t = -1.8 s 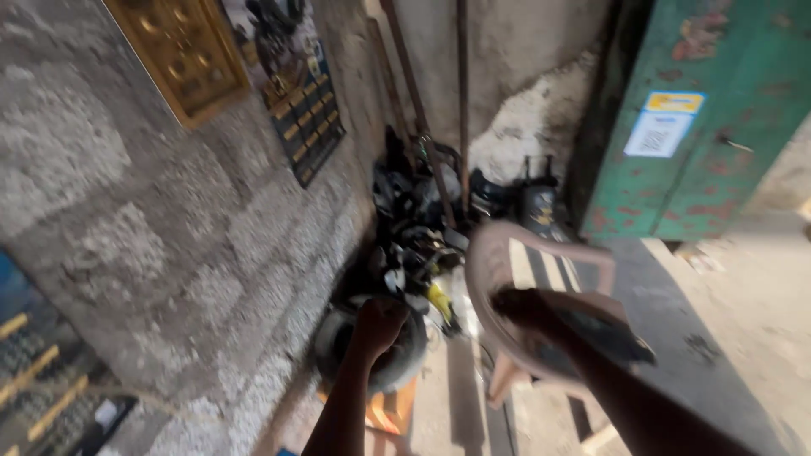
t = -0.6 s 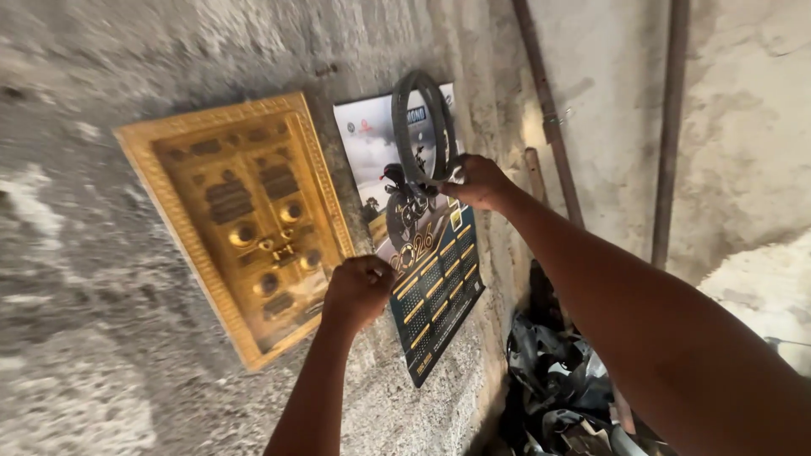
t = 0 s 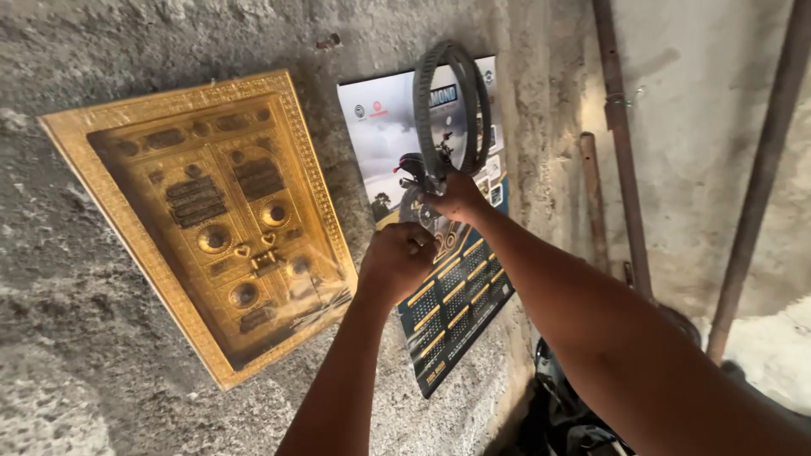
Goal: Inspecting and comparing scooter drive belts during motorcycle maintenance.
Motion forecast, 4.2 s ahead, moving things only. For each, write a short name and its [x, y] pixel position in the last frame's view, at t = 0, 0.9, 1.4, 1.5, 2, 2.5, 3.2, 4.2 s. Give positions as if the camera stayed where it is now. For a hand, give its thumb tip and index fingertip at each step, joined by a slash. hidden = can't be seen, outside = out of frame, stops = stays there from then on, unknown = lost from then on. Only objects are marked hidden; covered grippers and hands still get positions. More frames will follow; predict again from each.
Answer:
dusty toothed drive belt: [449, 114] [514, 105] [502, 265] [470, 359] outside outside hidden hidden
dusty toothed drive belt: [459, 111] [521, 102] [510, 263] [479, 360] outside outside outside hidden
left hand: [432, 245]/[435, 246] [417, 273]/[413, 273] [408, 305]/[409, 314] [403, 324]/[411, 347] [373, 440]/[376, 419] outside unknown
right hand: [418, 200]/[430, 173] [482, 158]/[483, 158] [498, 256]/[498, 251] [471, 338]/[470, 334] outside outside outside unknown

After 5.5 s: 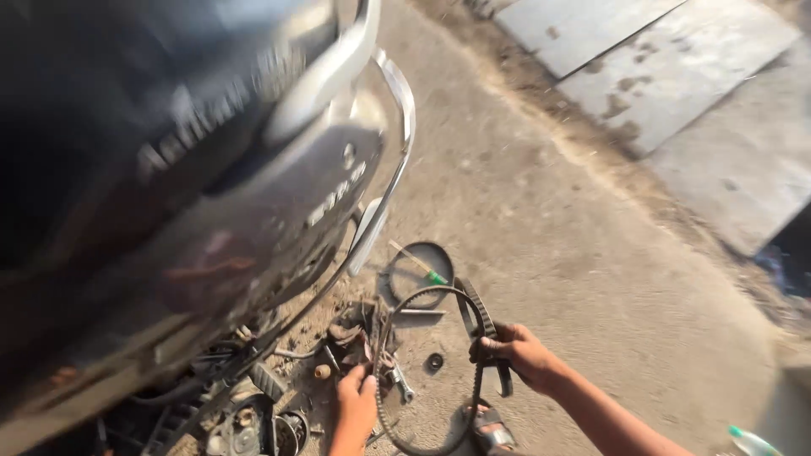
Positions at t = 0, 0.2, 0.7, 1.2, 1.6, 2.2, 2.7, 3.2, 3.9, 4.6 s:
dusty toothed drive belt: [431, 370] [420, 344] [393, 293] [397, 302] [390, 280] [368, 295] [352, 296] [363, 303] [378, 313] [386, 308]
dusty toothed drive belt: [484, 337] [438, 319] [419, 295] [413, 290] [456, 253] [413, 309] [440, 288] [309, 448] hidden hidden
black toothed drive belt: [419, 275] [419, 275] [419, 275] [419, 275] [419, 275] [419, 275] [419, 275] [419, 275] [419, 275] [420, 302]
left hand: [373, 378]/[369, 367] [386, 370]/[380, 361] [366, 303]/[358, 300] [384, 311]/[385, 303] [359, 299]/[360, 300] [328, 306]/[321, 306] [333, 309]/[324, 307] [354, 281]/[340, 279] [377, 291]/[372, 297] [367, 283]/[376, 285]
right hand: [481, 342]/[472, 338] [449, 312]/[442, 311] [418, 272]/[408, 272] [407, 281]/[397, 275] [423, 270]/[425, 265] [415, 280]/[428, 283] [412, 273]/[426, 274] [321, 440]/[299, 435] [433, 282]/[435, 277] [443, 298]/[435, 280]

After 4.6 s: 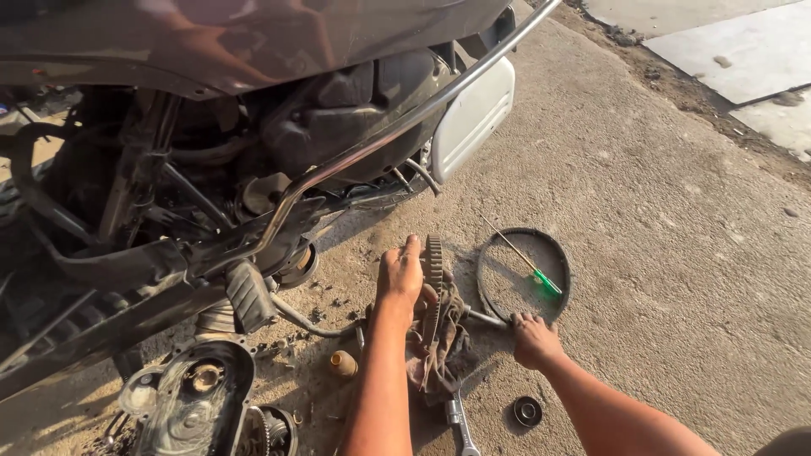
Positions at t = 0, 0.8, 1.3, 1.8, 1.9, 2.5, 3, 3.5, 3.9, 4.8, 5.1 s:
dusty toothed drive belt: [435, 301] [408, 302] [388, 301] [431, 335] [447, 330] [386, 295] [394, 305] [416, 283] [438, 269] [441, 251] [438, 250]
black toothed drive belt: [523, 277] [524, 247] [489, 256] [464, 303] [455, 293] [462, 272] [482, 241] [448, 285] [457, 271] stops
green-handled screwdriver: [525, 260] [466, 341] outside stops
left hand: [412, 237]/[425, 255] [407, 259]/[400, 275] [391, 265]/[386, 267] [431, 284]/[422, 281] [437, 288]/[419, 281] [378, 280]/[360, 284] [381, 255]/[378, 259] [416, 241]/[418, 233] [436, 243]/[441, 229] [445, 259]/[448, 242] [443, 260]/[444, 245]
right hand: [527, 342]/[515, 309] [572, 172]/[564, 169] [558, 266]/[537, 265] [485, 292]/[459, 273] [470, 282]/[457, 272] [556, 268]/[553, 268] [520, 188]/[505, 198] [466, 252]/[455, 245] [468, 246]/[454, 236] [473, 257]/[459, 243] [472, 260]/[457, 245]

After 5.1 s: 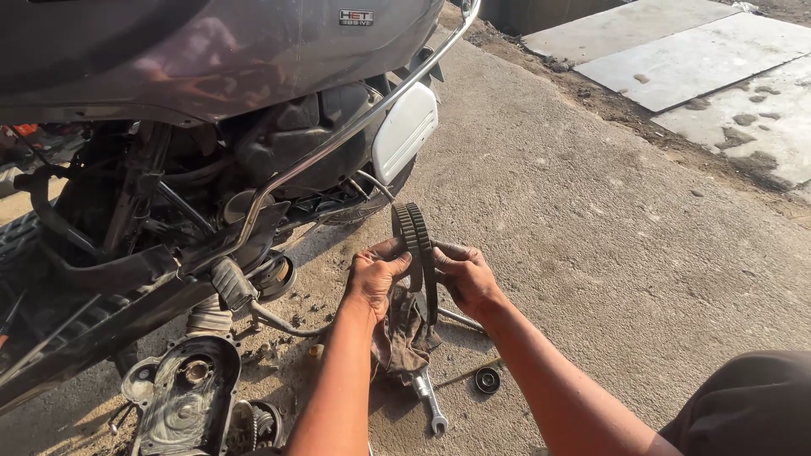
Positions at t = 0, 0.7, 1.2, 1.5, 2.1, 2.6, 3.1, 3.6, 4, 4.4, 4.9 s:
dusty toothed drive belt: [405, 248] [339, 280] [334, 289] [335, 293] [330, 303] [337, 290] [361, 272] [385, 261] [392, 266] [392, 273] [399, 287]
black toothed drive belt: [423, 261] [481, 211] [464, 229] [480, 215] [470, 221] [473, 229] [440, 222] [415, 268] [409, 263] [408, 282] [418, 296]
left hand: [410, 256]/[410, 243] [392, 233]/[381, 222] [400, 228]/[379, 218] [394, 232]/[379, 222] [384, 241]/[377, 227] [385, 244]/[380, 229] [387, 240]/[360, 240] [395, 238]/[388, 228] [393, 244]/[393, 233] [391, 254]/[395, 245] [393, 270]/[400, 258]
right hand: [433, 252]/[421, 243] [427, 230]/[420, 217] [419, 237]/[408, 221] [414, 235]/[405, 222] [409, 241]/[396, 223] [409, 245]/[396, 229] [411, 241]/[403, 230] [420, 242]/[411, 232] [413, 250]/[406, 238] [414, 261]/[407, 248] [416, 272]/[411, 262]

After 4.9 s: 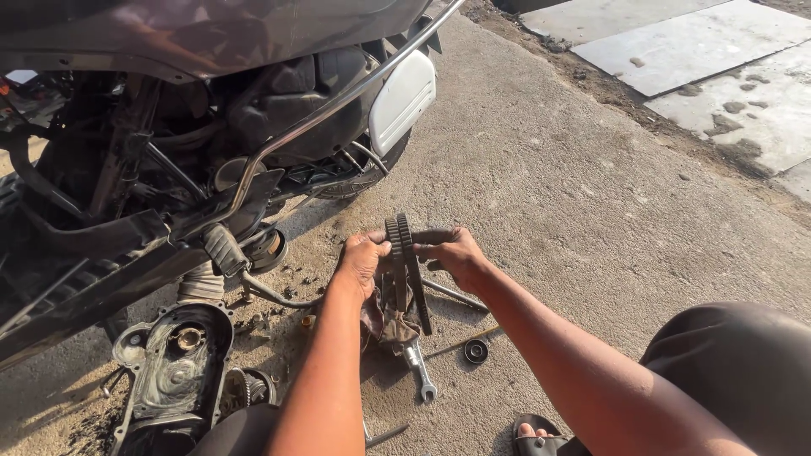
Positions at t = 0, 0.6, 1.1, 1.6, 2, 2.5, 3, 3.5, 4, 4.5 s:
dusty toothed drive belt: [395, 263] [397, 269] [374, 271] [391, 257] [381, 262] [382, 260] [424, 246] [396, 244] [397, 264] [395, 263]
black toothed drive belt: [414, 272] [416, 279] [424, 290] [409, 260] [405, 254] [399, 261] [434, 244] [402, 248] [401, 272] [400, 272]
left hand: [390, 246]/[397, 234] [394, 240]/[392, 234] [348, 250]/[354, 250] [394, 222]/[391, 227] [389, 218]/[379, 221] [383, 207]/[379, 208] [404, 182]/[414, 181] [336, 197]/[332, 192] [319, 266]/[313, 259] [314, 271]/[308, 261]
right hand: [414, 248]/[409, 238] [416, 247]/[411, 242] [437, 267]/[432, 265] [413, 224]/[407, 217] [400, 222]/[392, 215] [401, 215]/[396, 214] [433, 274]/[441, 274] [454, 270]/[449, 272] [472, 255]/[475, 257] [466, 259]/[465, 258]

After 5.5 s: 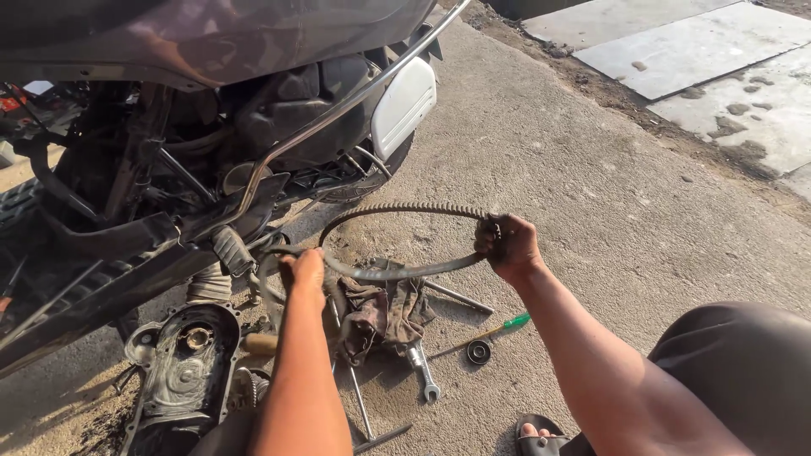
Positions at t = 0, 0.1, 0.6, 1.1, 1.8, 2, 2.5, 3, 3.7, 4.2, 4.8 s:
dusty toothed drive belt: [291, 298] [327, 289] [401, 278] [296, 263] [370, 268] [421, 255] [437, 269] [319, 289] [407, 266] [352, 263] [397, 255]
black toothed drive belt: [405, 241] [409, 238] [423, 264] [426, 245] [416, 246] [418, 244] [432, 251] [398, 249] [425, 245] [419, 230] [408, 239]
left hand: [320, 252]/[304, 252] [325, 249]/[314, 249] [398, 247]/[415, 244] [358, 246]/[347, 250] [380, 229]/[374, 233] [392, 227]/[392, 232] [395, 235]/[403, 235] [366, 218]/[353, 248] [371, 199]/[374, 233] [375, 213]/[357, 233] [366, 205]/[370, 232]
right hand: [497, 216]/[493, 224] [495, 215]/[491, 224] [437, 262]/[423, 250] [494, 225]/[493, 215] [456, 228]/[450, 228] [447, 233]/[439, 227] [446, 238]/[434, 229] [434, 228]/[436, 229] [459, 229]/[451, 225] [471, 203]/[462, 202] [448, 226]/[432, 223]

